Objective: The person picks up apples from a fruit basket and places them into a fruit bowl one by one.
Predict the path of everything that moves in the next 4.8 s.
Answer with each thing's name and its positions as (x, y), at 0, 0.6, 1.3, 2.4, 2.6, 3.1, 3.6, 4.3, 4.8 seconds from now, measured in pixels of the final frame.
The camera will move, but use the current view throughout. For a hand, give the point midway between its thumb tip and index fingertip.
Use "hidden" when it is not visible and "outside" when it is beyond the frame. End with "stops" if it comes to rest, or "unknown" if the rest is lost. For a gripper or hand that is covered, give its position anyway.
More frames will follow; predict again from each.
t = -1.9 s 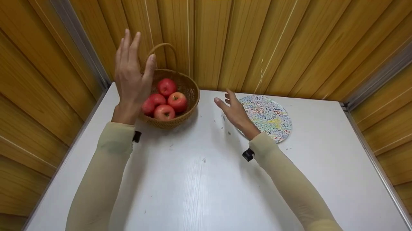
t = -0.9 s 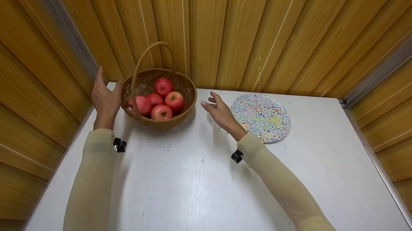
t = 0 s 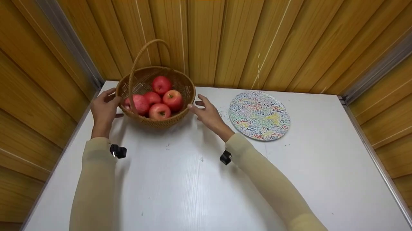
wicker basket with handle: (156, 96) (156, 96) (164, 96) (184, 98) stops
left hand: (121, 93) (123, 94) (131, 95) (151, 98) (152, 99) stops
right hand: (197, 101) (195, 100) (202, 102) (222, 104) (222, 104) (222, 105) (225, 101) (210, 93) (206, 96)

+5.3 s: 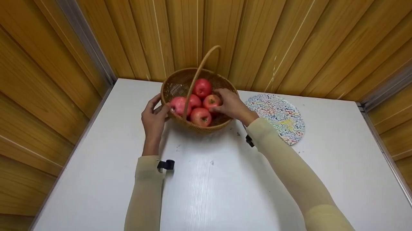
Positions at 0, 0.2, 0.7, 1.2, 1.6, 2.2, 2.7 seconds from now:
red apple with yellow top: (212, 103) (212, 103) (212, 103) (212, 102) (214, 99) (215, 96) (222, 94)
right hand: (214, 102) (215, 103) (214, 105) (215, 105) (216, 101) (219, 96) (227, 94)

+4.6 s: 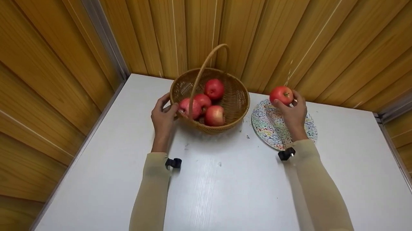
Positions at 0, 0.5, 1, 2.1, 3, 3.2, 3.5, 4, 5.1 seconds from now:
left hand: (177, 100) (177, 99) (178, 100) (177, 99) (177, 99) (177, 99) (178, 100) (180, 100) (188, 97)
right hand: (288, 97) (289, 100) (289, 103) (288, 102) (290, 96) (286, 98) (279, 99) (263, 100) (236, 113)

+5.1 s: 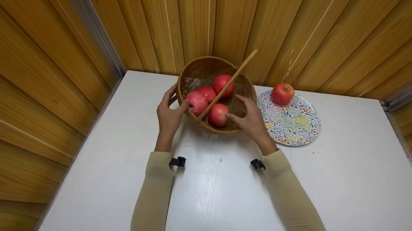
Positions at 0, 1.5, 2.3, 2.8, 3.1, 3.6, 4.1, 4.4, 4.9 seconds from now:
red apple: (219, 115) (216, 116) (215, 113) (217, 106) (218, 103) (222, 99) (236, 94) (247, 90) (261, 86)
right hand: (235, 107) (219, 116) (219, 113) (222, 107) (223, 105) (228, 101) (243, 96) (254, 93) (268, 89)

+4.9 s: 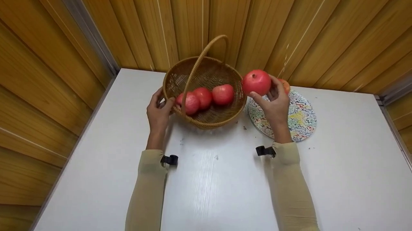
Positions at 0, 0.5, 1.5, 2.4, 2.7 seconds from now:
red apple: (256, 83) (264, 84) (264, 94) (262, 99) (260, 94)
right hand: (263, 86) (270, 85) (270, 95) (270, 102) (272, 104)

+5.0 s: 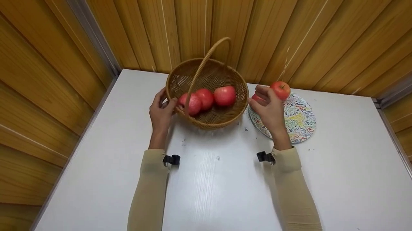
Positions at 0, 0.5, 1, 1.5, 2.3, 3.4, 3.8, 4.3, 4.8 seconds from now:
red apple: (225, 96) (225, 96) (224, 96) (223, 96) (223, 99) (224, 97) (227, 96) (231, 94) (242, 94)
right hand: (255, 95) (237, 96) (229, 95) (227, 97) (226, 101) (227, 97) (230, 96) (236, 94) (248, 94)

